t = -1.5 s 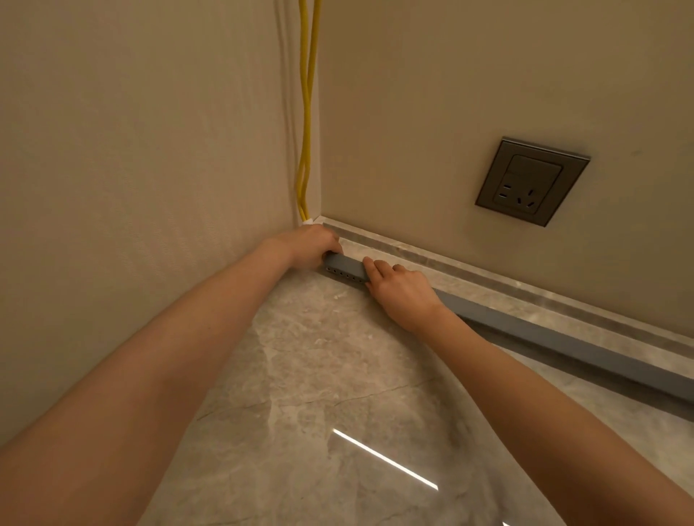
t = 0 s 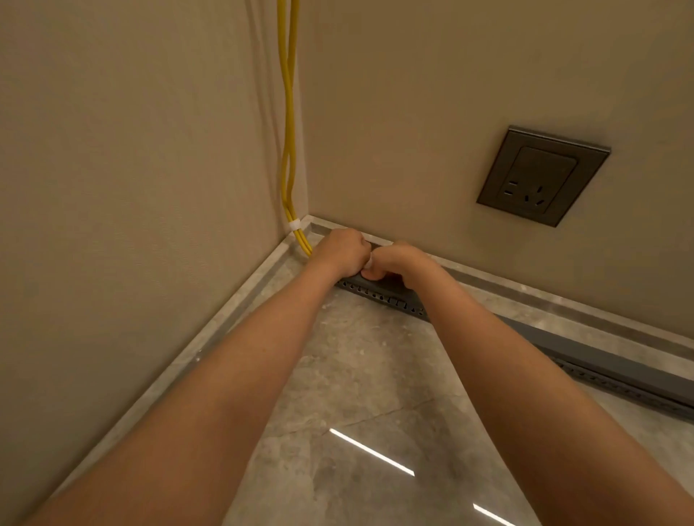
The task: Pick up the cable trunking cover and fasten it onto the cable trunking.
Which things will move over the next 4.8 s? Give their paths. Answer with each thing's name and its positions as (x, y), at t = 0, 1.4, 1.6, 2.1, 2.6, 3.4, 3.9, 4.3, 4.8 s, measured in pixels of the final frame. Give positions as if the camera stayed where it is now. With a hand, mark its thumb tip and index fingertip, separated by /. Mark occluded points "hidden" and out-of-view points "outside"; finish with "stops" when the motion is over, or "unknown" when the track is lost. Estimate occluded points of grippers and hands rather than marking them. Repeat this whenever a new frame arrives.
long gray trunking cover: (523, 330) (501, 326) (507, 330) (505, 330) (511, 333) (496, 327) (512, 333) (511, 334) (514, 348)
gray slotted cable trunking: (564, 363) (498, 342) (504, 345) (502, 344) (507, 348) (539, 359) (509, 349) (507, 349) (512, 361)
left hand: (363, 247)/(356, 259) (353, 241)/(356, 244) (352, 232)/(353, 242) (354, 236)/(342, 252) (358, 239)/(348, 240) (341, 247)/(339, 240) (337, 238)/(333, 241) (355, 235)/(337, 258) (345, 251)/(329, 267)
right hand: (365, 274)/(370, 269) (373, 249)/(373, 256) (368, 252)/(369, 260) (372, 242)/(373, 259) (371, 251)/(367, 258) (367, 256)/(370, 250) (368, 256)/(370, 254) (369, 258)/(367, 254) (362, 269)/(360, 274)

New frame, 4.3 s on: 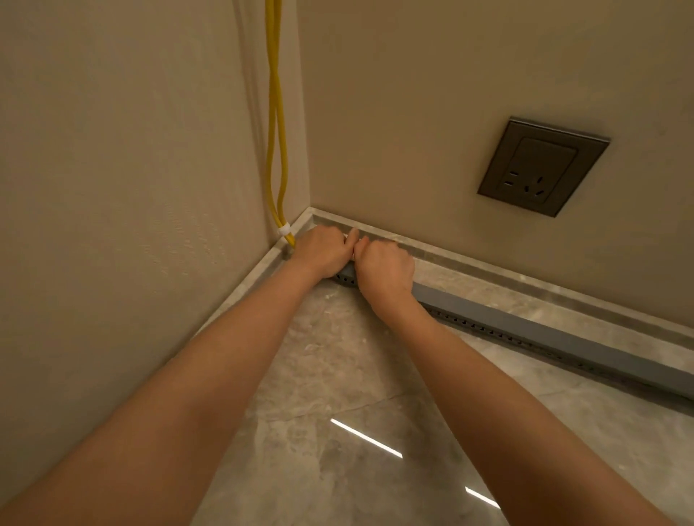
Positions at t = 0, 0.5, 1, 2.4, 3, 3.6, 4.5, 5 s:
long gray trunking cover: (510, 322) (513, 335) (510, 329) (526, 338) (527, 338) (549, 338) (535, 299) (550, 305)
gray slotted cable trunking: (506, 337) (510, 349) (506, 345) (521, 354) (523, 352) (544, 353) (531, 314) (545, 320)
left hand: (357, 226)/(339, 249) (347, 242)/(331, 258) (342, 266)/(341, 271) (322, 277)/(328, 267) (324, 274)/(335, 260) (325, 275)/(327, 265) (359, 253)/(368, 242) (368, 259)/(386, 234)
right hand: (371, 249)/(369, 245) (365, 259)/(362, 265) (346, 262)/(357, 276) (349, 274)/(360, 262) (364, 290)/(361, 279) (396, 303)/(394, 284) (380, 263)/(379, 244) (405, 276)/(402, 243)

